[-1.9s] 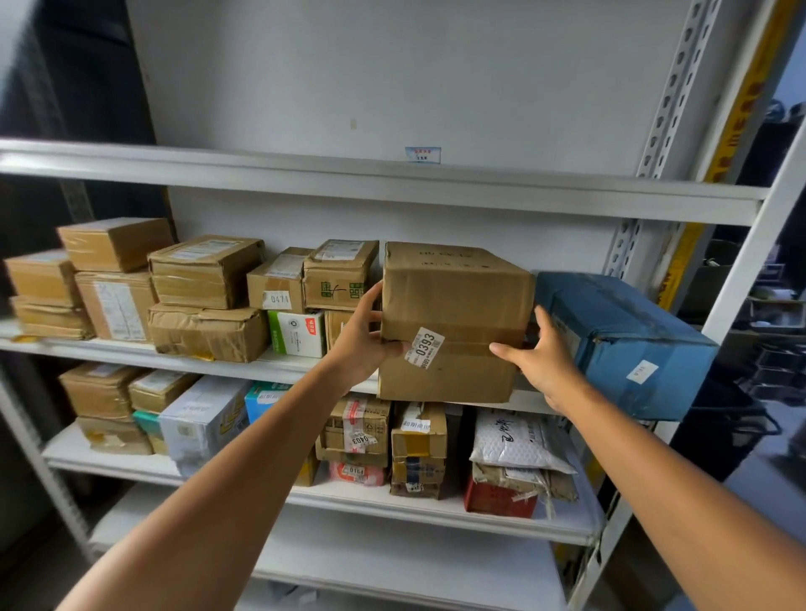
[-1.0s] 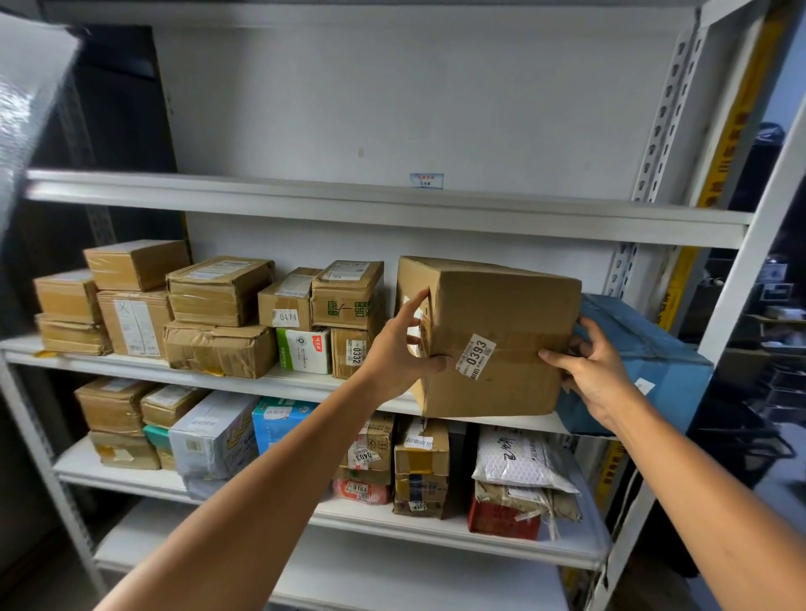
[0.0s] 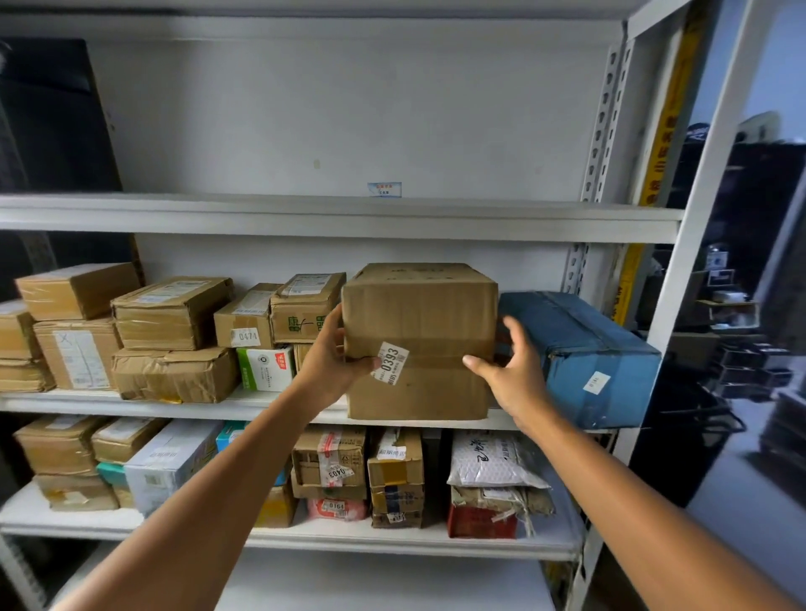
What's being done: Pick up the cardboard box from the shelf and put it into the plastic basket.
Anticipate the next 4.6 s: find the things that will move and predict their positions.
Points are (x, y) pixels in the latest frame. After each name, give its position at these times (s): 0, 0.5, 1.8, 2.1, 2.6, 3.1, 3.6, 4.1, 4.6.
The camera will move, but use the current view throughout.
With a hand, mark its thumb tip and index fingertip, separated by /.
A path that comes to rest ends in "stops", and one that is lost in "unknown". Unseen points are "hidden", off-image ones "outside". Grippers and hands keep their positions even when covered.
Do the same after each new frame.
large cardboard box labeled 0393: (419, 340) (400, 338) (449, 339) (449, 343) (456, 340) stops
small cardboard box with green print: (306, 306) (306, 306) (306, 306) (306, 306) (306, 306) (306, 306) (303, 304) (306, 305) (297, 324)
left hand: (376, 367)/(355, 308) (354, 365)/(344, 311) (414, 371)/(393, 322) (405, 375)/(395, 341) (315, 403)/(313, 386) (253, 364)/(243, 343) (286, 310)/(272, 292) (284, 327)/(273, 308) (278, 360)/(264, 328)
right hand: (465, 356)/(498, 314) (440, 363)/(474, 322) (485, 368)/(515, 333) (488, 375)/(511, 352) (418, 409)/(426, 393) (327, 332)/(338, 321) (317, 287)/(329, 289) (320, 308)/(333, 295) (308, 341)/(334, 308)

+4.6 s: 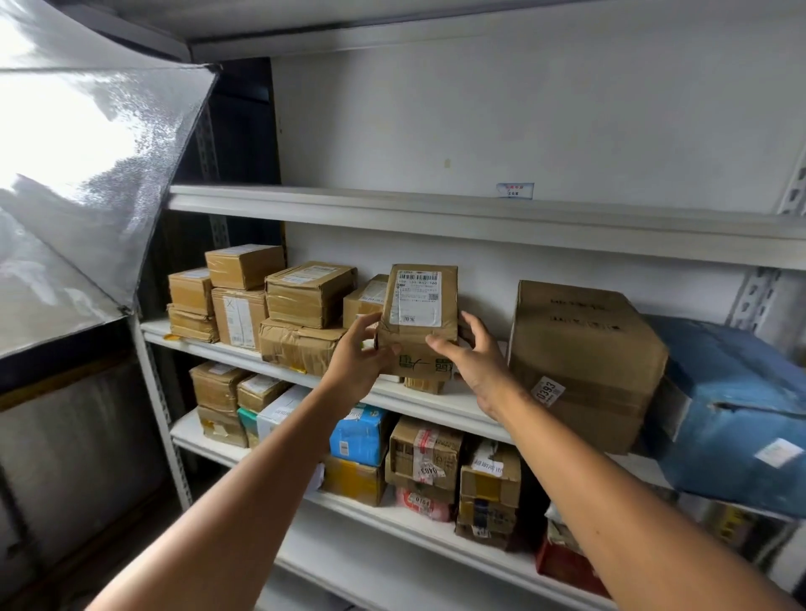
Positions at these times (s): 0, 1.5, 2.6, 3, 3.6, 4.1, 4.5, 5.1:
small cardboard box with green print: (419, 320) (418, 326) (413, 323) (477, 302) (534, 295) (604, 299) stops
left hand: (398, 351)/(388, 319) (405, 355)/(386, 301) (396, 347)/(384, 305) (459, 328)/(445, 287) (519, 315)/(500, 271) (582, 325)/(560, 275) (556, 343)/(546, 302) (407, 393)/(401, 369)
right hand: (429, 339)/(455, 309) (445, 331)/(453, 304) (436, 354)/(457, 308) (494, 322)/(535, 294) (548, 309)/(578, 286) (624, 317)/(652, 293) (625, 370)/(636, 357) (465, 407)/(476, 388)

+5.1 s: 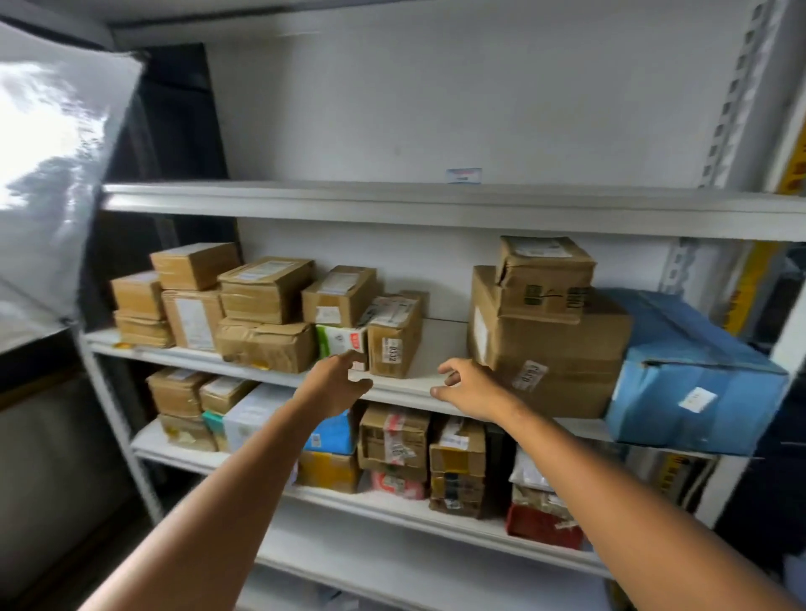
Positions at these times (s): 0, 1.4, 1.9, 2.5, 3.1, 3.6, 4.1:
narrow cardboard box labeled 0332: (394, 334) (393, 342) (394, 355) (383, 364) (363, 385) (149, 523) outside
left hand: (370, 381)/(364, 357) (376, 363)/(376, 337) (375, 373)/(375, 357) (375, 360)/(363, 342) (355, 384)/(336, 363) (142, 529)/(87, 515) outside
right hand: (427, 388)/(437, 369) (404, 332)/(418, 327) (400, 369)/(417, 347) (391, 355)/(404, 342) (367, 372)/(367, 354) (148, 506)/(160, 470) outside

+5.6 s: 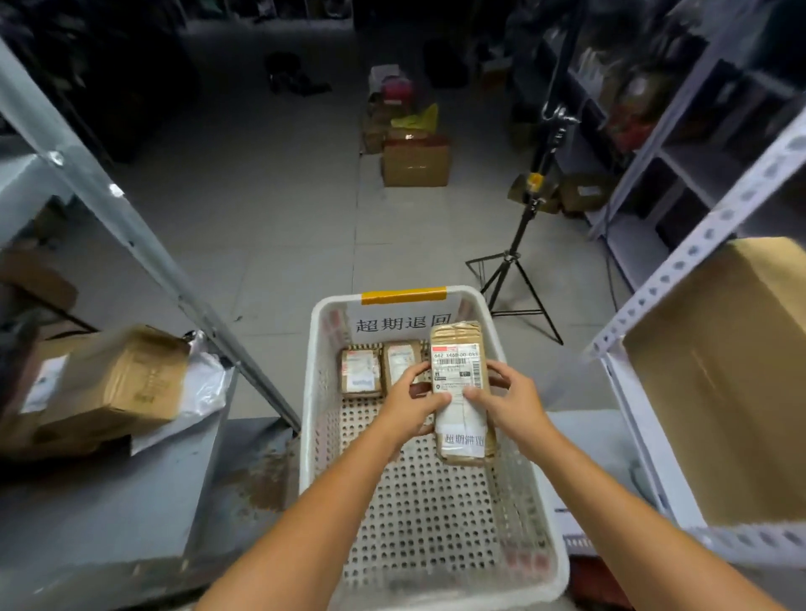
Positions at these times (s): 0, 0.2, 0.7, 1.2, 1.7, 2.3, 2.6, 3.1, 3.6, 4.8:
narrow cardboard box labeled 0332: (461, 391) (457, 371) (444, 365) (441, 374) (447, 380) stops
left hand: (447, 397)/(435, 365) (448, 374)/(432, 350) (434, 363)/(427, 346) (428, 375)/(422, 357) (405, 325)/(404, 311) (572, 288)/(577, 253) outside unknown
right hand: (464, 389)/(473, 361) (459, 364)/(464, 342) (448, 358)/(453, 345) (444, 369)/(451, 355) (462, 325)/(474, 323) (713, 360)/(742, 342) outside unknown

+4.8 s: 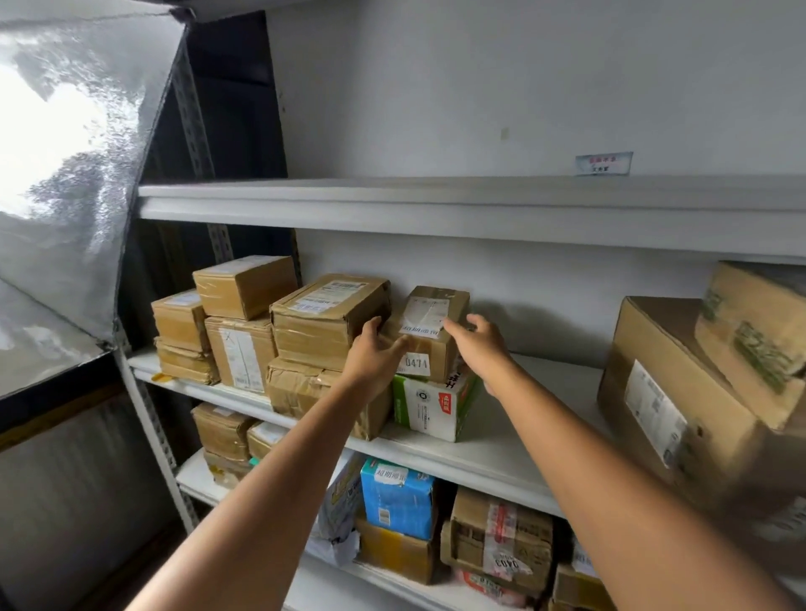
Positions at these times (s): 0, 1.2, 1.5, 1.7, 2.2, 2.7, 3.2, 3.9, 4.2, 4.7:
flat cardboard box labeled 0474: (427, 331) (446, 396) (403, 469) (316, 535) outside hidden hidden hidden hidden hidden
left hand: (414, 336)/(378, 314) (408, 401)/(383, 371) (357, 463)/(321, 433) (277, 524)/(240, 490) outside unknown
right hand: (443, 315)/(465, 315) (455, 408)/(465, 354) (408, 446)/(417, 394) (335, 494)/(356, 419) outside outside unknown

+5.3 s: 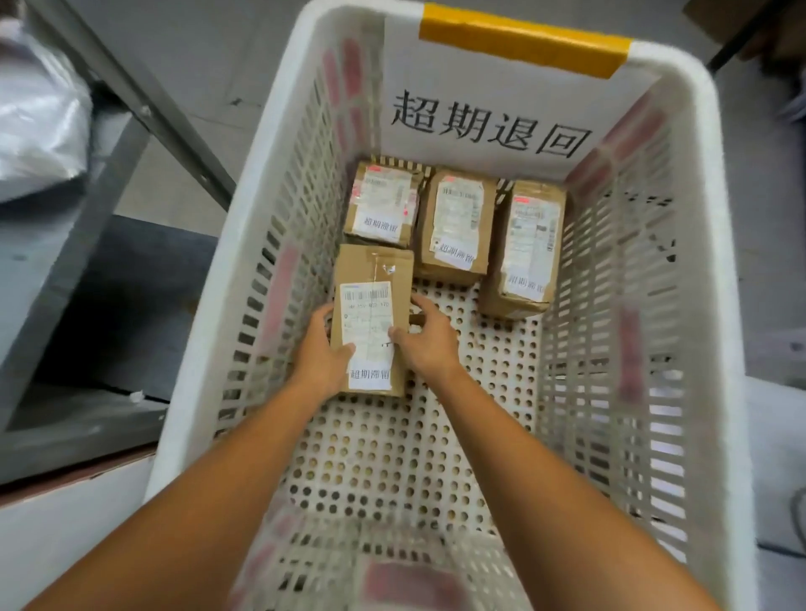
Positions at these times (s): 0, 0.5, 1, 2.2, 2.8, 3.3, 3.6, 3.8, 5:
left hand: (345, 345)/(331, 306) (353, 333)/(337, 290) (386, 250)/(384, 210) unknown
right hand: (393, 329)/(413, 295) (389, 316)/(408, 289) (507, 241)/(524, 212) unknown

